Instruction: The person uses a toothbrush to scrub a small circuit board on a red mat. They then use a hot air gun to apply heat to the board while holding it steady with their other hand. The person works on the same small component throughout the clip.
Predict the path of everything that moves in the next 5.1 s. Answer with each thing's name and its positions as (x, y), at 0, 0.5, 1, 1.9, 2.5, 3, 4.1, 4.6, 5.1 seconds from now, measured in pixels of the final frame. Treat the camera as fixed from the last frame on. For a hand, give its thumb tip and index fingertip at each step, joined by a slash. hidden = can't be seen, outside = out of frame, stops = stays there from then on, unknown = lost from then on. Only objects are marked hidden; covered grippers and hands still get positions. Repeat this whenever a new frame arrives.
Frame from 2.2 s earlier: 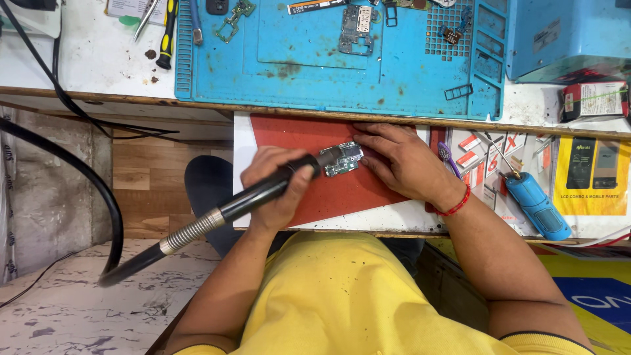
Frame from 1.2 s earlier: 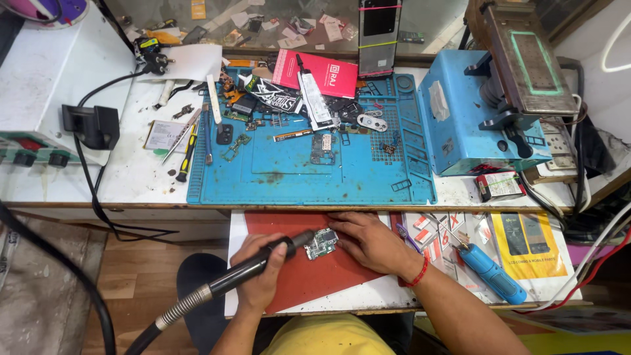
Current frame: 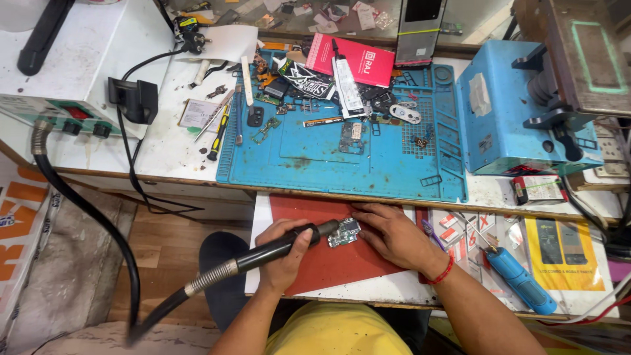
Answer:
black hot air gun: (268, 252) (267, 254) (272, 256) (267, 256) (271, 258) (270, 262) (268, 258) (273, 259) (262, 274)
left hand: (318, 241)/(315, 231) (316, 243)/(313, 234) (320, 245)/(314, 234) (314, 237)/(309, 227) (317, 243)/(312, 230) (312, 239)/(308, 227) (313, 241)/(310, 230) (315, 240)/(309, 227) (309, 255)/(304, 240)

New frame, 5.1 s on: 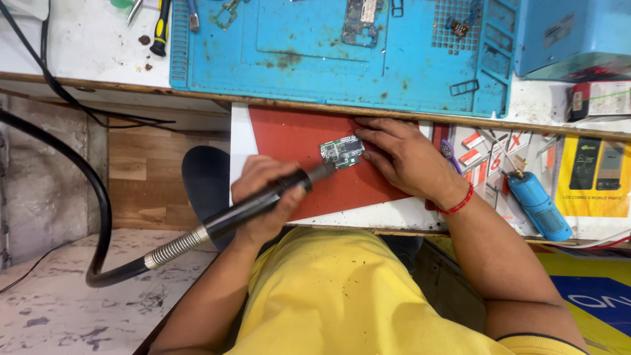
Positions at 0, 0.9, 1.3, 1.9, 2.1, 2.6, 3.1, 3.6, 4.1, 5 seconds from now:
black hot air gun: (246, 209) (243, 207) (244, 206) (235, 196) (240, 202) (248, 188) (261, 193) (263, 196) (258, 190) (258, 192)
left hand: (305, 187)/(298, 167) (296, 176)/(287, 158) (299, 180)/(291, 161) (297, 178)/(291, 158) (303, 178)/(295, 158) (312, 177)/(306, 154) (323, 177)/(313, 153) (320, 174)/(311, 153) (319, 172)/(309, 152) (314, 168)/(305, 149)
right hand: (366, 155)/(357, 131) (356, 170)/(349, 135) (358, 167)/(350, 133) (362, 162)/(356, 126) stops

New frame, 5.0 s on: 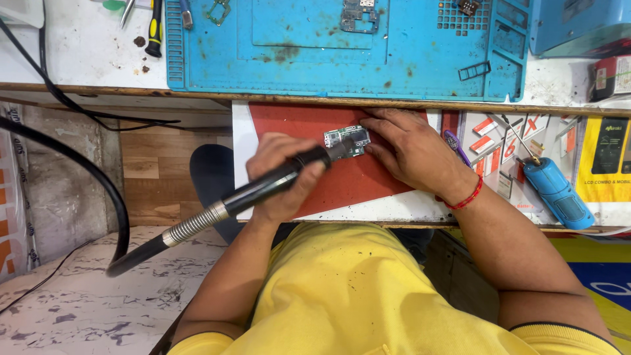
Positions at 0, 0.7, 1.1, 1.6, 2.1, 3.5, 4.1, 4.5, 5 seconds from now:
black hot air gun: (261, 186) (259, 188) (261, 187) (260, 186) (256, 187) (249, 185) stops

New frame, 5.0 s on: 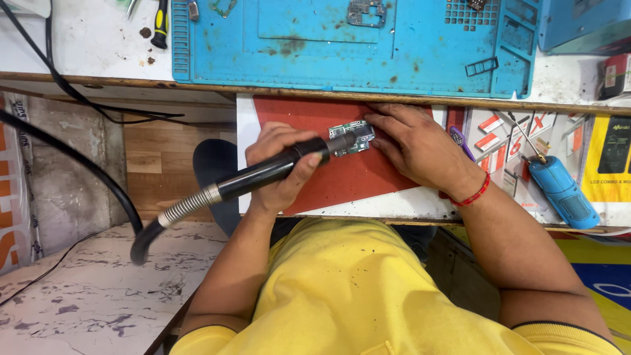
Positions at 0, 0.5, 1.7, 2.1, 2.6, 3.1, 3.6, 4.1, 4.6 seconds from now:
left hand: (327, 162)/(318, 142) (323, 162)/(317, 143) (318, 158)/(313, 142) (315, 161)/(311, 144) (314, 161)/(310, 146) (318, 166)/(314, 149) (313, 161)/(311, 149) stops

